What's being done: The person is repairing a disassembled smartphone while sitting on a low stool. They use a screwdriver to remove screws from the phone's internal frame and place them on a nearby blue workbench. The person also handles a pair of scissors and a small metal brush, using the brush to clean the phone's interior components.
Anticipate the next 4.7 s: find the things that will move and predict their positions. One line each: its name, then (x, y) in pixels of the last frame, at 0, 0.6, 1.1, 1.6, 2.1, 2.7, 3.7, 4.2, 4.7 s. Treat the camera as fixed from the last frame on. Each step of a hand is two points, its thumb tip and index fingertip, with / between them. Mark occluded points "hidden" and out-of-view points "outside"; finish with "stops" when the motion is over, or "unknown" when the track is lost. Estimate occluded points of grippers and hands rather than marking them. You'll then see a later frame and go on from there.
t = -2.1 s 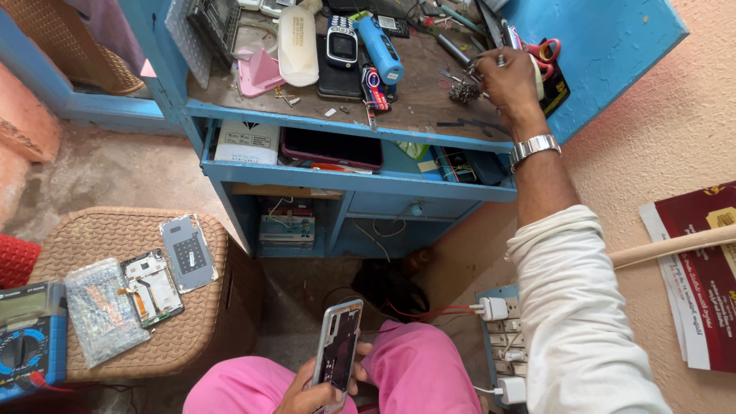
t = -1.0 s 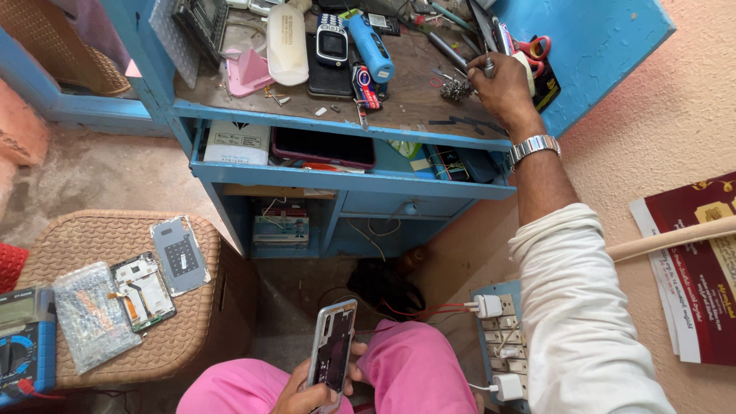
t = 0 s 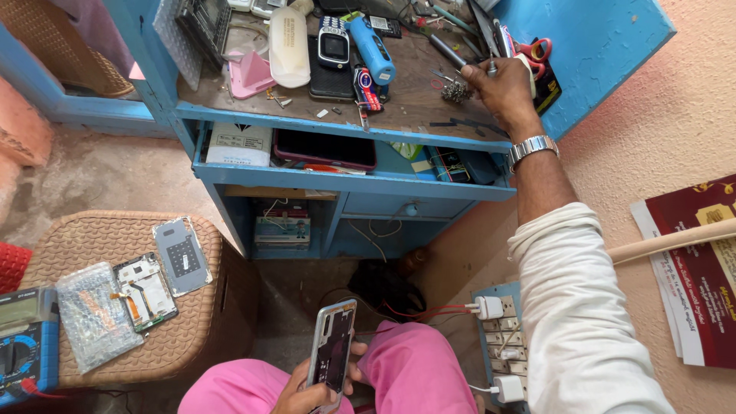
small metal screwdriver: (492, 67) (496, 68) (498, 69) (507, 70) (507, 75) (490, 70) (516, 103) (517, 102) (502, 140)
small silver speaker magnet: hidden hidden hidden hidden (478, 77) hidden (487, 86) (489, 99) (439, 200)
right hand: (463, 70)/(469, 80) (468, 73)/(473, 74) (470, 70)/(472, 79) (483, 65)/(482, 67) (475, 78)/(479, 65) (462, 74)/(472, 83) (491, 92)/(486, 75) (492, 97)/(489, 93) (477, 124)/(476, 121)

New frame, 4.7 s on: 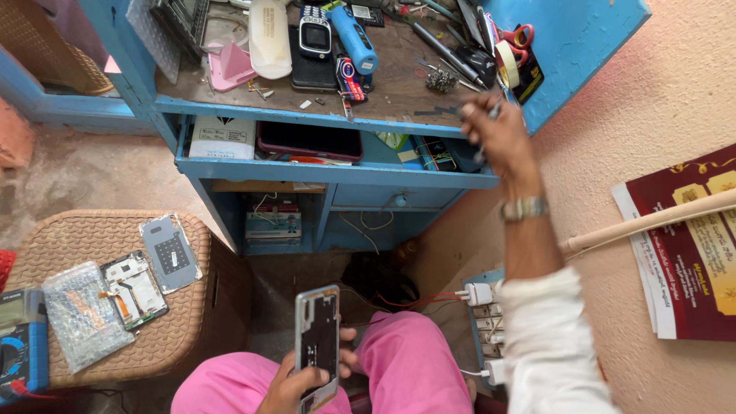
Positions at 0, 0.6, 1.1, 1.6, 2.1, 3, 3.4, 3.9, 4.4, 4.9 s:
smartphone with back removed: (317, 347) (342, 355) (357, 370) (359, 374) (360, 373) (357, 374) (346, 364) (336, 354) (330, 348) (326, 350)
small metal screwdriver: (488, 129) (400, 354) (414, 374) (397, 393) (394, 391) (384, 389) (462, 272) (481, 71) (413, 264) (383, 344)
small silver speaker magnet: (428, 190) (359, 341) (370, 360) (371, 370) (371, 370) (361, 361) (357, 357) (349, 356) (341, 332) (347, 332)
left hand: (319, 377)/(343, 326) (347, 366)/(330, 314) (360, 365)/(367, 367) (365, 373)/(368, 368) (364, 372)/(369, 369) (362, 370)/(363, 367) (349, 354)/(351, 361) (341, 358)/(343, 353) (329, 342)/(338, 344) (332, 346)/(337, 335)
right hand: (462, 113)/(461, 110) (372, 342)/(371, 329) (381, 366)/(381, 353) (375, 379)/(380, 371) (377, 378)/(383, 372) (369, 386)/(378, 377) (444, 251)/(448, 258) (466, 63)/(466, 65) (384, 263)/(381, 255) (354, 342)/(355, 328)

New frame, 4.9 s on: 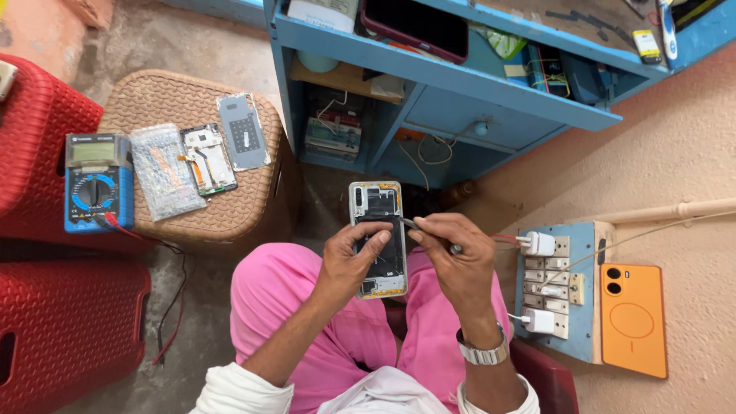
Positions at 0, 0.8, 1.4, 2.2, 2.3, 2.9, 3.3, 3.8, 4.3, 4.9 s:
small metal screwdriver: (443, 241) outside outside (602, 16) (598, 4) outside (615, 7) outside outside outside
small silver speaker magnet: (408, 223) outside hidden hidden hidden hidden hidden hidden hidden hidden
left hand: (386, 236)/(390, 229) (386, 232)/(386, 233) (384, 229)/(385, 233) (381, 240)/(383, 239) stops
right hand: (412, 234)/(418, 220) outside outside (575, 11)/(579, 7) outside outside (591, 8)/outside outside outside outside

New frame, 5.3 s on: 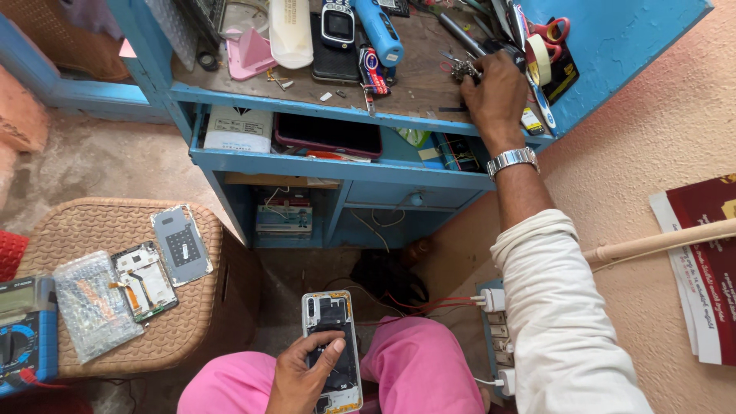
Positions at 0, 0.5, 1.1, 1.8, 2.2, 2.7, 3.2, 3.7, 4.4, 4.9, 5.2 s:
small metal screwdriver: (474, 69) (497, 68) (503, 45) (504, 43) (499, 46) (508, 43) (505, 47) (513, 45) (524, 52) (513, 63) (461, 82)
tiny dark phone component: hidden hidden hidden hidden hidden hidden hidden hidden (491, 42) (477, 56) (420, 84)
right hand: (467, 77)/(477, 67) (488, 61)/(488, 52) (477, 49)/(486, 54) (477, 52)/(483, 57) (470, 57)/(481, 57) (479, 55)/(484, 56) (477, 58)/(478, 54) (482, 51)/(485, 47) (497, 42)/(494, 26) (481, 58)/(479, 50) (423, 90)/(423, 82)

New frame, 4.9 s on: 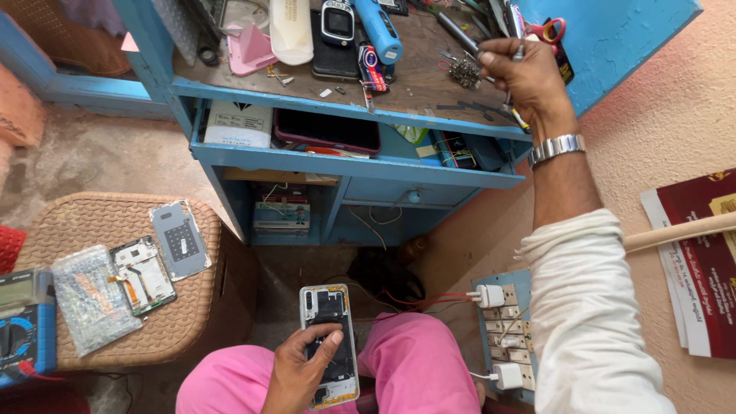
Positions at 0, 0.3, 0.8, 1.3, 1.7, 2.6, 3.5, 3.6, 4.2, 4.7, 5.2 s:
small metal screwdriver: (515, 62) (464, 80) (274, 62) (256, 37) (410, 60) (503, 70) (492, 67) (489, 66) (485, 70) (485, 74) (504, 68)
tiny dark phone component: (480, 55) (423, 82) (241, 74) hidden hidden hidden hidden hidden hidden hidden hidden
right hand: (483, 56)/(481, 49) (426, 88)/(425, 80) (245, 72)/(246, 64) (237, 40)/(232, 32) (383, 56)/(380, 49) (480, 78)/(483, 65) (476, 69)/(474, 65) (466, 70)/(469, 65) (453, 86)/(469, 69) (465, 72)/(469, 72) (484, 67)/(482, 50)

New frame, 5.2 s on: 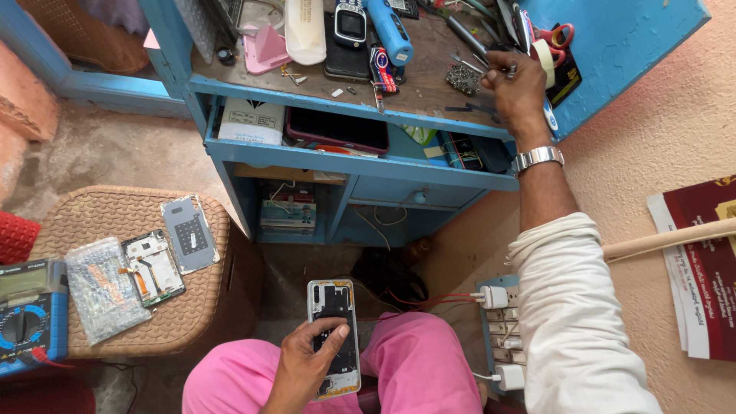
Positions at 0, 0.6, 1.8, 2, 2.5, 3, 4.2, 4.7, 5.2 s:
small metal screwdriver: (511, 71) (505, 57) (459, 69) (428, 76) (423, 76) (419, 73) (256, 58) (342, 42) (478, 96)
right hand: (491, 70)/(489, 53) (480, 57)/(487, 62) (437, 72)/(436, 67) (411, 83)/(410, 75) (412, 85)/(409, 77) (407, 88)/(403, 78) (233, 70)/(242, 65) (317, 36)/(318, 34) (451, 96)/(455, 91)

